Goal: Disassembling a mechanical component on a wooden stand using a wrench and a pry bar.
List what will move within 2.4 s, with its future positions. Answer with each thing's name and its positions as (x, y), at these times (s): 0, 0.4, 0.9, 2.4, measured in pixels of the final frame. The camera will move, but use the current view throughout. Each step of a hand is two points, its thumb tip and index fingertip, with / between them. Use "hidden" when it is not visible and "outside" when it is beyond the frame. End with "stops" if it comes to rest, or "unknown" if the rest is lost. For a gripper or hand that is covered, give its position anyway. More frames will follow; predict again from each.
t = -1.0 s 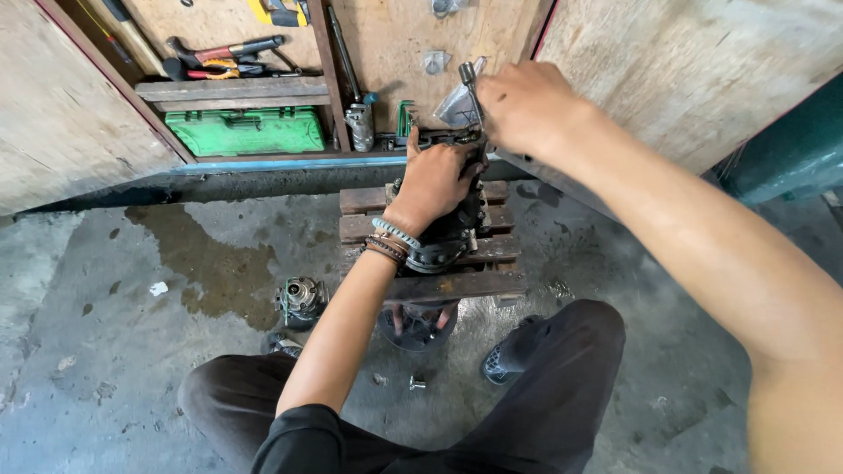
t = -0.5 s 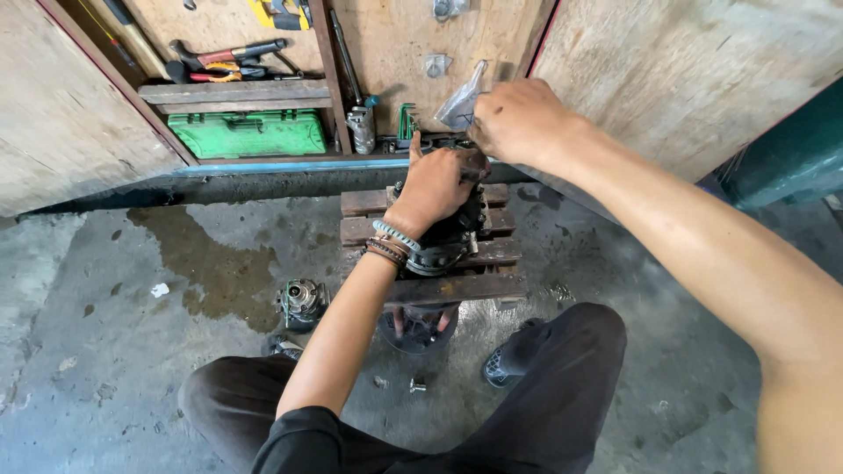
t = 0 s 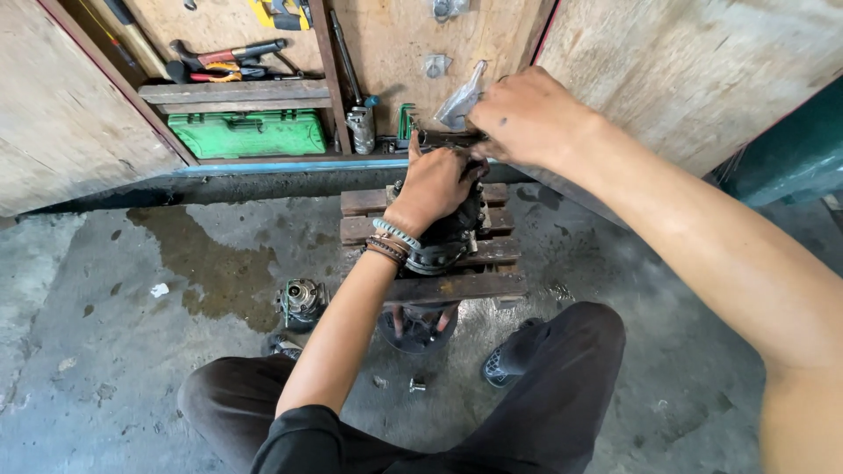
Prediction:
dark metal socket wrench: (474, 138) (473, 135) (488, 122) (461, 127)
right hand: (489, 153)/(507, 129) (518, 117)/(517, 96) (481, 132)/(500, 114) (533, 100)/(457, 121)

